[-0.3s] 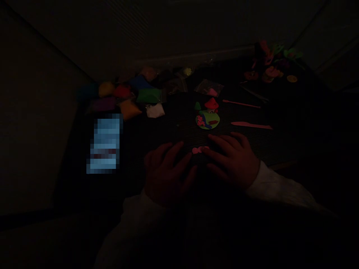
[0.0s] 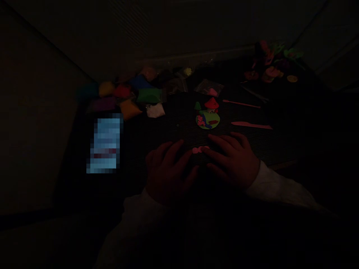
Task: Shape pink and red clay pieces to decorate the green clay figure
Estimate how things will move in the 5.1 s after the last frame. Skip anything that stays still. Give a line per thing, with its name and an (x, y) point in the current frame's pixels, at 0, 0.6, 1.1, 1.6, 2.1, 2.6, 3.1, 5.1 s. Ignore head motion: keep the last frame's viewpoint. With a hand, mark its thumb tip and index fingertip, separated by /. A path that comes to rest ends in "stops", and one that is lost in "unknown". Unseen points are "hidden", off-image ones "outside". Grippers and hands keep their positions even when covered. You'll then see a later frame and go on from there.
left hand: (193, 168)/(194, 152) (193, 168)/(192, 151) (191, 167)/(191, 153) (192, 168)/(194, 152) (193, 168)/(194, 152) (192, 167)/(193, 151) (192, 167)/(194, 151) (183, 156)/(184, 147)
right hand: (210, 165)/(203, 149) (210, 166)/(203, 148) (203, 168)/(195, 150) stops

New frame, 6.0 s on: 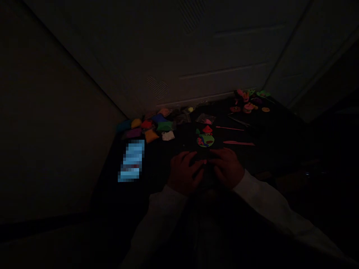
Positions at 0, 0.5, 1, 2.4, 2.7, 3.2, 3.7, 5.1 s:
left hand: (202, 171)/(205, 161) (204, 172)/(205, 161) (202, 170)/(202, 161) (195, 171)/(195, 161) (195, 171)/(196, 162) stops
right hand: (215, 167)/(208, 162) (213, 167)/(206, 161) (213, 169)/(205, 162) (207, 172)/(199, 163) stops

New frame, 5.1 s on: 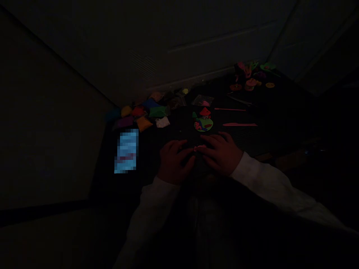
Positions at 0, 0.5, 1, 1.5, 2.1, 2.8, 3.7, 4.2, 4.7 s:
right hand: (205, 157)/(197, 148) (205, 158)/(196, 149) (205, 158)/(197, 149) (210, 152)/(203, 145) (209, 152)/(203, 145) (209, 152)/(202, 145) (210, 152)/(203, 145) (209, 153)/(203, 147) (205, 154)/(199, 148)

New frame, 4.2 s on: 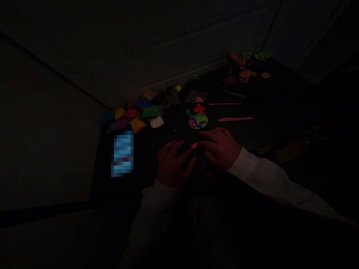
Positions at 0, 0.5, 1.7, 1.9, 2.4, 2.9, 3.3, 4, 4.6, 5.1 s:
left hand: (193, 160)/(193, 149) (193, 160)/(192, 149) (195, 160)/(195, 147) (196, 160)/(196, 147) (197, 159)/(197, 146) (195, 159)/(195, 148) (197, 159)/(196, 148) (197, 158)/(196, 147) (200, 158)/(200, 146) (202, 158)/(202, 145)

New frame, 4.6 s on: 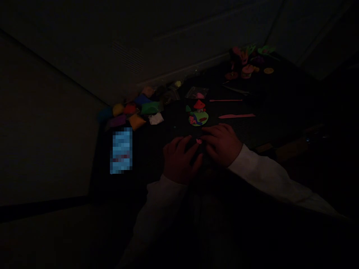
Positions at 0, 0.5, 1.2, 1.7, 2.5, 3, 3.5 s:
small pink clay piece: (199, 141) (200, 140) (200, 140) (204, 141) (205, 138) (201, 159) (202, 157)
left hand: (200, 156)/(200, 144) (202, 156)/(202, 143) (205, 155)/(205, 142) (200, 150)/(199, 144) (204, 142)/(205, 140) (197, 162)/(202, 157) (193, 163)/(192, 157)
right hand: (207, 145)/(201, 139) (207, 144)/(201, 138) (208, 142)/(202, 135) (224, 131)/(214, 126) (243, 104)/(241, 98) (237, 116)/(236, 114) (236, 118)/(237, 121)

